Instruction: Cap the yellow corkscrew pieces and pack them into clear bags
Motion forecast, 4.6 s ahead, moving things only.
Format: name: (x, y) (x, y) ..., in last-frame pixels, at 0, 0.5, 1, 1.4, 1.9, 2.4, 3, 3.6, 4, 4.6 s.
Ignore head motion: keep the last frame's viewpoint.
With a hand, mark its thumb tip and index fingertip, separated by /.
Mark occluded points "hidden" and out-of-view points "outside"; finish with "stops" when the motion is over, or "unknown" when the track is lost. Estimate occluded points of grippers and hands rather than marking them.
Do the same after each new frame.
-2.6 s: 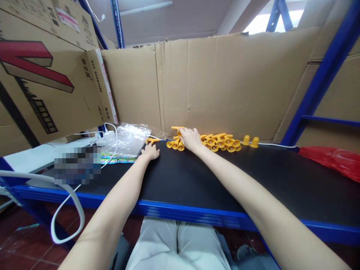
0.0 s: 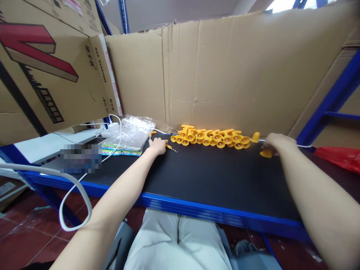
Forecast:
yellow T-handle corkscrew: (168, 147) (177, 148) (183, 147) (184, 147) (186, 146) (186, 146) stops
yellow corkscrew cap: hidden (224, 149) (208, 148) (207, 147) (203, 147) stops
left hand: (164, 148)/(168, 143) (173, 150)/(172, 148) (178, 150)/(177, 147) (179, 150)/(179, 147) (182, 149)/(182, 147) (182, 149)/(182, 146) (183, 148)/(183, 143) (183, 147)/(183, 141) (187, 146)/(183, 141) (188, 147)/(184, 142)

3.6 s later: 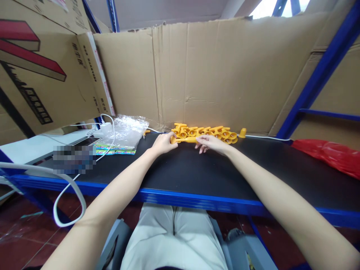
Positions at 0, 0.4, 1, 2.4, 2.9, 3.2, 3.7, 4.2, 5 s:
yellow T-handle corkscrew: (179, 140) (179, 141) (180, 141) (180, 141) (181, 140) (181, 140) (181, 140) (193, 118) (201, 124)
yellow corkscrew cap: (191, 140) (191, 140) (192, 141) (194, 140) (194, 140) (194, 140) (194, 140) (205, 116) (201, 131)
left hand: (176, 144)/(176, 138) (179, 144)/(176, 139) (181, 144)/(177, 140) (183, 145)/(178, 138) (184, 145)/(178, 139) (183, 145)/(177, 138) (184, 146)/(180, 135) (164, 137)/(162, 129) (154, 142)/(153, 138)
right hand: (196, 140)/(196, 141) (196, 143)/(195, 140) (196, 141)/(197, 144) (197, 134)/(200, 144) (197, 133)/(201, 144) (197, 134)/(202, 144) (197, 134)/(200, 143) (203, 114)/(208, 117) (199, 134)/(203, 128)

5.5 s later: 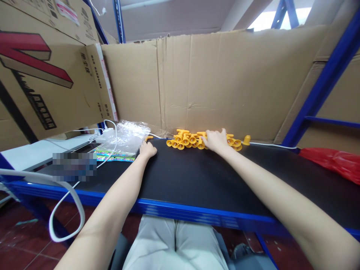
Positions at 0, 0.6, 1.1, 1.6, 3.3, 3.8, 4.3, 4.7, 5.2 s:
yellow T-handle corkscrew: (148, 139) (148, 139) (163, 141) (168, 140) (166, 148) (171, 151) (175, 153) (177, 154) (179, 152)
yellow corkscrew cap: (246, 140) (246, 140) (246, 140) hidden (248, 140) (251, 144) (238, 126) (200, 151) (197, 150)
left hand: (155, 147)/(150, 145) (154, 147)/(150, 148) (166, 150)/(162, 149) (166, 147)/(169, 144) (167, 150)/(165, 148) (170, 152)/(167, 150) (172, 154)/(169, 152) stops
right hand: (203, 137)/(207, 137) (220, 142)/(220, 143) (221, 143)/(221, 145) unknown

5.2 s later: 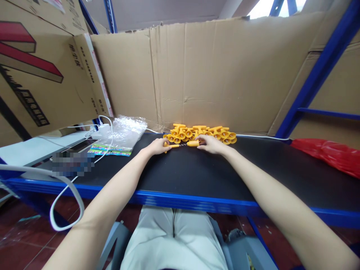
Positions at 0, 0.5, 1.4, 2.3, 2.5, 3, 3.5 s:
left hand: (172, 148)/(169, 146) (176, 145)/(175, 143) (177, 145)/(176, 142) stops
right hand: (198, 147)/(195, 141) (195, 142)/(193, 141) (196, 134)/(196, 149) (194, 144)/(193, 138) (193, 143)/(193, 138) (193, 143)/(193, 139) (193, 142)/(193, 141)

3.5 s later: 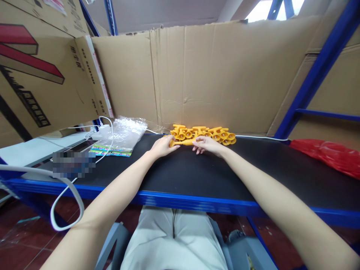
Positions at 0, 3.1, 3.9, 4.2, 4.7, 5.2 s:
pile of yellow capped corkscrews: (201, 134) (221, 135) (225, 136) stops
clear bag with colorful header: hidden hidden (125, 134) (125, 134) (127, 133) (157, 128)
left hand: (179, 147)/(175, 141) (190, 126)/(185, 129) (139, 136)/(137, 130) (139, 139)/(136, 129) (139, 137)/(142, 130) (162, 138)/(173, 129)
right hand: (193, 143)/(193, 142) (235, 130)/(237, 129) (232, 131)/(232, 130) stops

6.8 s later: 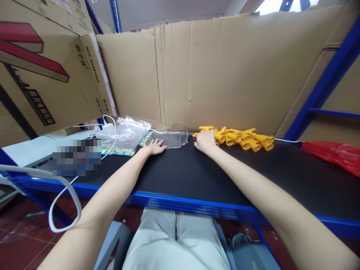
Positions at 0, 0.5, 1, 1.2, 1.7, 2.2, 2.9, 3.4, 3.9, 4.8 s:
clear bag with colorful header: (166, 140) (165, 140) (166, 141) (166, 142) (165, 142) (165, 143) (176, 144) (172, 143) stops
yellow capped corkscrew: (199, 136) (198, 134) (192, 144) (193, 145) (190, 145) (187, 146) (181, 148) (176, 144) (170, 144) (164, 146)
left hand: (167, 146)/(163, 141) (166, 147)/(163, 141) (164, 149)/(162, 142) (162, 149)/(161, 143) (163, 144)/(161, 146) (179, 147)/(172, 148) (176, 135)/(175, 135) (154, 140)/(154, 136) (158, 144)/(162, 139) (155, 142)/(151, 135)
right hand: (196, 141)/(199, 139) (202, 131)/(206, 130) (200, 145)/(200, 139) (202, 147)/(202, 143) (198, 148)/(198, 144) (193, 148)/(193, 143) (184, 154)/(184, 150) (185, 149)/(184, 148) (178, 148)/(178, 148) (205, 133)/(203, 134)

